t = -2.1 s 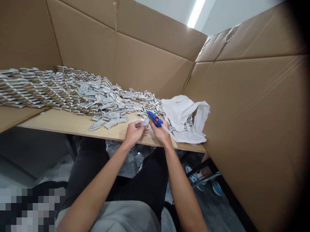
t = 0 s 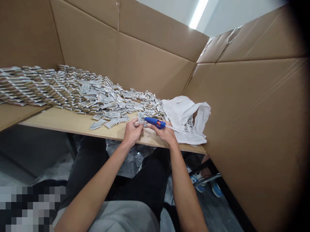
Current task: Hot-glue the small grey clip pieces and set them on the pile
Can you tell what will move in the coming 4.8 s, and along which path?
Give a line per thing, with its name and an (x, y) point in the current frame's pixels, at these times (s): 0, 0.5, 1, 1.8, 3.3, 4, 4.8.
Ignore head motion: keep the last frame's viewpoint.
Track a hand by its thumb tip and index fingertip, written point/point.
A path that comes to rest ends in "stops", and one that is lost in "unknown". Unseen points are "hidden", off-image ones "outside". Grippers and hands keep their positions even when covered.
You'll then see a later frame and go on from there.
blue hot glue gun: (155, 122) (151, 123) (148, 124) (161, 122) (158, 123) (155, 125) (171, 116)
small grey clip piece: (141, 121) (141, 120) (139, 120) (139, 119) (143, 122) (142, 122) (105, 96)
left hand: (146, 124)/(145, 123) (145, 124)/(145, 123) (143, 121)/(144, 123) (142, 119)/(140, 122) (145, 122)/(143, 124) (144, 122)/(142, 125) (110, 99)/(109, 100)

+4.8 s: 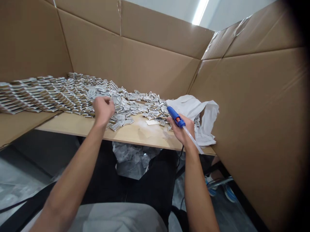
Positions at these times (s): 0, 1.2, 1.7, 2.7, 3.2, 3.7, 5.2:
blue hot glue gun: (176, 117) (170, 126) (174, 125) (169, 119) (161, 121) (159, 122) (159, 121)
small grey clip piece: hidden hidden (163, 121) (152, 125) (152, 125) (145, 122) (150, 125)
left hand: (114, 103)/(114, 103) (156, 123)/(156, 127) (161, 125)/(159, 122) (155, 124)/(152, 126) (158, 128)/(156, 124) (149, 122)/(146, 123) (156, 128)/(153, 126)
right hand: (168, 118)/(175, 125) (168, 134)/(168, 131) (171, 133)/(173, 133) (163, 121)/(162, 123) (157, 125)/(157, 125) (153, 126)/(155, 128) (151, 126)/(157, 127)

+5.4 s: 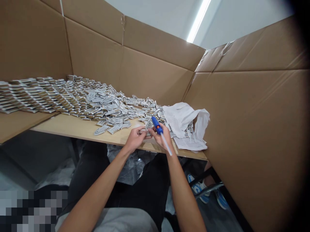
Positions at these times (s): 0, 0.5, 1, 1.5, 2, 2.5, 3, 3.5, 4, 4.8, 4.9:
blue hot glue gun: (157, 125) (155, 125) (155, 126) (152, 127) (153, 127) (154, 126) (157, 130) (156, 129) (155, 130) (158, 124) (163, 123)
left hand: (151, 130)/(150, 130) (152, 133)/(149, 133) (153, 133)/(150, 132) (146, 130)/(148, 129) (147, 127)/(146, 131) (151, 133)/(150, 130) (150, 130)/(144, 129) stops
right hand: (149, 130)/(154, 131) (149, 130)/(153, 131) (148, 130)/(152, 131) (146, 133)/(150, 130) (147, 132)/(149, 131) (148, 129)/(151, 131) (153, 131)/(156, 137) (152, 132)/(157, 138) (151, 132)/(153, 136) (151, 126)/(155, 131) (158, 123)/(157, 130)

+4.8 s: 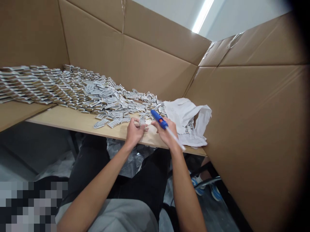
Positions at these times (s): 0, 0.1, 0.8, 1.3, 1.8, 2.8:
blue hot glue gun: (159, 119) (165, 118) (158, 122) (157, 122) (153, 124) (175, 117)
right hand: (152, 121)/(156, 125) (160, 118)/(158, 125) (153, 124)/(157, 130) (153, 124)/(157, 132) (147, 126)/(153, 131) (169, 114)/(170, 123)

